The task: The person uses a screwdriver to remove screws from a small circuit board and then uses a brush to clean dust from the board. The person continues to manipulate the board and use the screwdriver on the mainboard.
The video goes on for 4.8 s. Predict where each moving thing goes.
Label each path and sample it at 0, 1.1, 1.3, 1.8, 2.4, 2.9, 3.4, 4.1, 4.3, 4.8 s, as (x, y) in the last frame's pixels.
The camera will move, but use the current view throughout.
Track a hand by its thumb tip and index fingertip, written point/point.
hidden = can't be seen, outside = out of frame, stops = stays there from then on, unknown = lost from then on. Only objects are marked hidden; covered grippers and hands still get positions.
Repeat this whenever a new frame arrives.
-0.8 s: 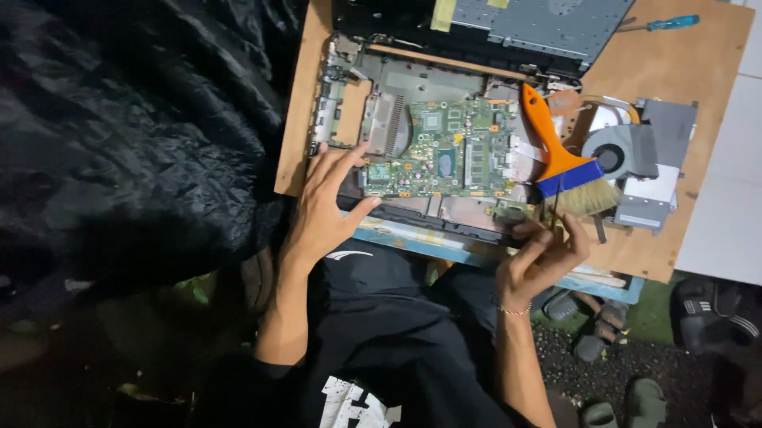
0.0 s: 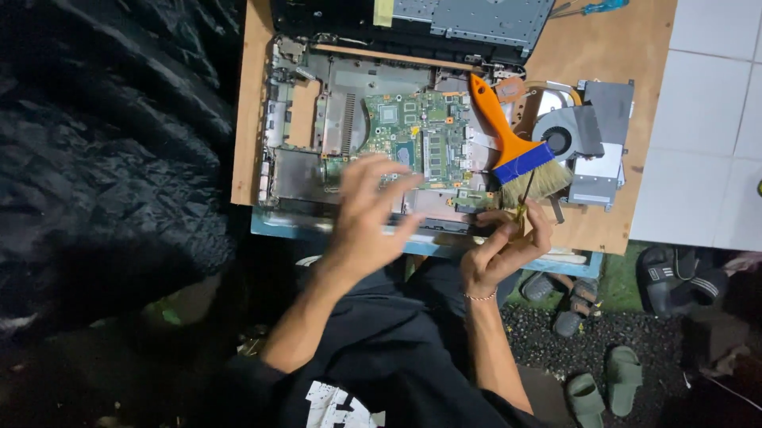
small green circuit board: (473, 203) (398, 161) (373, 153) (399, 175) (402, 183) (409, 190) (409, 193) (399, 197) stops
yellow-handled screwdriver: (523, 206) (474, 217) (466, 221) (455, 224) (496, 217) stops
left hand: (421, 208)/(423, 181) (405, 172)/(393, 146) (382, 163)/(365, 139) (404, 187)/(396, 157) (406, 191)/(404, 165) (400, 188)/(399, 173) (398, 183)/(401, 181) (406, 206)/(401, 179) (407, 205)/(398, 183) (407, 204)/(400, 186)
right hand: (518, 228)/(530, 211) (489, 218)/(504, 211) (469, 220)/(476, 209) (458, 214)/(439, 195) (424, 181)/(424, 162) (423, 192)/(425, 173) (429, 190)/(429, 174) (413, 201)/(417, 182) (414, 202)/(413, 187) (413, 200)/(408, 185)

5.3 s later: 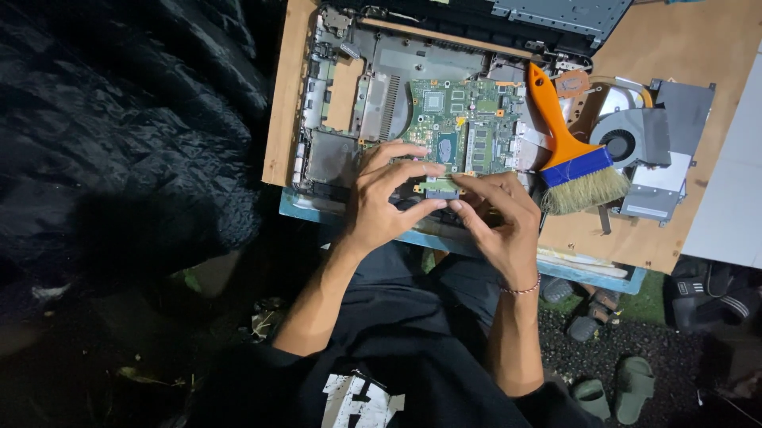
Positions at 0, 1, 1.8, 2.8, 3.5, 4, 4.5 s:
yellow-handled screwdriver: (543, 221) (543, 221) hidden (535, 196) (489, 187) stops
right hand: (451, 198)/(458, 175) (452, 198)/(457, 178) (477, 187)/(486, 161) (535, 194)/(542, 186) (498, 184)/(507, 183) stops

